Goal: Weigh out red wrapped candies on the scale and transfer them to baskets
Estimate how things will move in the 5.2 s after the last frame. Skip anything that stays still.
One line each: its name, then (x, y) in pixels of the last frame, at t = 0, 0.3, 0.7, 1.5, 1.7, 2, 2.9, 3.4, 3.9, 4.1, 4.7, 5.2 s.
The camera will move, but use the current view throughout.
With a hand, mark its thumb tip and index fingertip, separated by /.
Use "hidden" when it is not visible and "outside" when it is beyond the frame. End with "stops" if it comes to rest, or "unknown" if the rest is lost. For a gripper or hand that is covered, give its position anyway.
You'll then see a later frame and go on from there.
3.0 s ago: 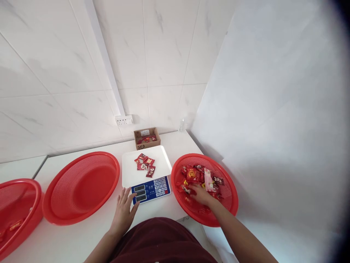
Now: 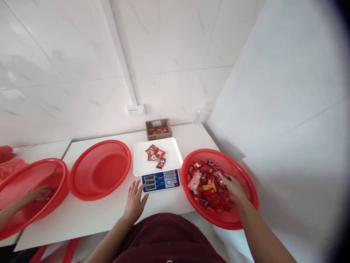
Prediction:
dark red candy packet: (161, 163) (161, 163) (161, 163) (145, 165) (124, 182) (105, 181) (72, 177) stops
red candy packet with white logo: (220, 176) (219, 181) (206, 173) (156, 165) (140, 176) (118, 173) (118, 157) stops
red candy packet with gold patch: (160, 153) (160, 153) (160, 153) (160, 153) (160, 153) (160, 153) (155, 152) (133, 169) (101, 164) stops
small red candy packet: (153, 148) (153, 148) (153, 148) (153, 148) (153, 148) (153, 148) (153, 148) (153, 148) (153, 148) (153, 148) (153, 151) (114, 164)
left hand: (145, 193)/(145, 185) (129, 182)/(126, 173) (115, 190)/(119, 183) (136, 179)/(138, 174) (135, 173)/(139, 178) (116, 174)/(118, 175) (113, 171)/(118, 171) (126, 173)/(130, 175) (113, 174)/(118, 174) (119, 180)/(121, 179) (123, 188)/(123, 180) (119, 180)/(122, 172)
right hand: (219, 174)/(219, 176) (214, 177)/(216, 178) (199, 172)/(202, 166) (150, 166)/(150, 162) (132, 177)/(133, 170) (150, 164)/(148, 155) (155, 158)/(154, 152) (139, 173)/(135, 168) (146, 160)/(144, 155) (149, 161)/(146, 161) (154, 155)/(151, 152) (137, 150)/(138, 142)

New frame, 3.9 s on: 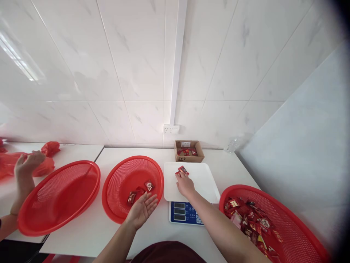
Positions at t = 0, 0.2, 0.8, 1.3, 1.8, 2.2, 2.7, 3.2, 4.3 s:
small red candy packet: (183, 170) (183, 170) (184, 173) (144, 180) stops
left hand: (148, 192)/(151, 192) (154, 201)/(154, 199) (156, 210)/(155, 200) (149, 199)/(151, 191) (157, 195)/(157, 188) (170, 205)/(170, 198) (184, 209)/(184, 203) (188, 219)/(188, 212) (176, 219)/(177, 213)
right hand: (178, 182)/(175, 176) (181, 184)/(177, 183) (186, 178)/(182, 174) (178, 172)/(178, 163) (241, 235)/(247, 220) (269, 232)/(262, 218) unknown

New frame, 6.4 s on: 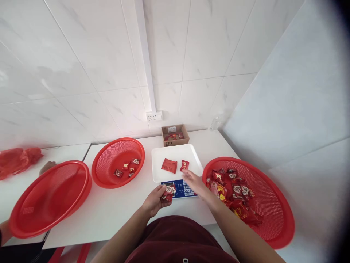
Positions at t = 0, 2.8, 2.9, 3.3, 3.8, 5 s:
red candy packet with white logo: (170, 190) (174, 157) stops
red candy packet with white logo: (166, 197) (181, 160) stops
red candy packet with white logo: hidden (245, 184) (237, 179) (216, 165) (180, 161) hidden
left hand: (167, 184)/(168, 189) (173, 193)/(171, 193) (173, 193)/(171, 194) (174, 194)/(171, 194) (166, 195)/(164, 195) (164, 195)/(162, 195)

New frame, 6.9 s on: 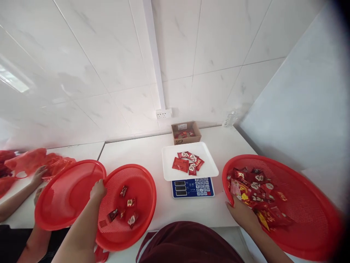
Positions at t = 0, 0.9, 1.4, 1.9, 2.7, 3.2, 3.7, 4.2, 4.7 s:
red plastic basket: (70, 194) (127, 157) (138, 158) stops
red plastic basket: (125, 207) (83, 205) stops
red basket full of candies: (281, 206) (280, 207) (282, 207) (283, 208) (281, 198) (278, 193) (283, 198) hidden hidden
dark red candy packet: (113, 216) (83, 208) hidden hidden hidden hidden hidden hidden hidden
red candy packet with white logo: (132, 220) (107, 196) (107, 196) (107, 196) hidden hidden hidden hidden hidden
red candy packet with gold patch: (131, 202) (89, 205) (89, 205) (89, 205) hidden hidden hidden hidden hidden
small red candy packet: (124, 191) (95, 185) (95, 185) (95, 185) hidden hidden hidden hidden hidden
large plain red candy packet: (180, 164) (180, 164) (183, 165) (166, 156) (148, 167) stops
red candy packet with white logo: (183, 155) (183, 155) (183, 155) (183, 155) (179, 155) (155, 161) stops
red candy packet with white logo: (192, 169) (192, 169) (192, 169) (192, 169) (192, 169) (192, 169) (192, 169) (177, 163) (147, 167)
left hand: (104, 187)/(103, 182) (141, 172)/(141, 166) (180, 174)/(183, 161) (165, 158)/(166, 152) (179, 161)/(184, 155) (160, 168)/(158, 162) (192, 178)/(193, 168) (178, 170)/(182, 166) (175, 164)/(180, 157)

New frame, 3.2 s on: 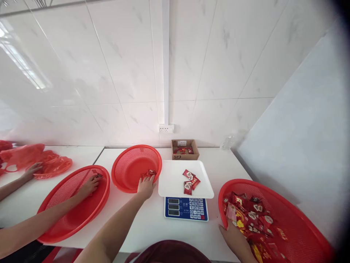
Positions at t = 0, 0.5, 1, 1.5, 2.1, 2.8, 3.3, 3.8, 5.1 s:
red basket full of candies: (272, 225) (277, 230) hidden hidden (276, 231) (281, 235) (281, 235) (272, 232) (263, 228)
red candy packet with gold lettering: (195, 182) (195, 182) (195, 182) (195, 182) (195, 182) (197, 185) (153, 174) hidden hidden
red candy packet with white logo: (189, 175) (189, 175) (189, 175) (189, 175) (180, 172) (130, 178) stops
red candy packet with white logo: (188, 187) (188, 187) (173, 177) (143, 177) stops
left hand: (155, 181)/(154, 174) (186, 195)/(189, 185) (174, 185)/(178, 182) (171, 178)/(177, 172) (179, 177)/(184, 173) (193, 192)/(197, 186) (154, 179)/(152, 173) (140, 183)/(139, 175) (169, 208)/(174, 209)

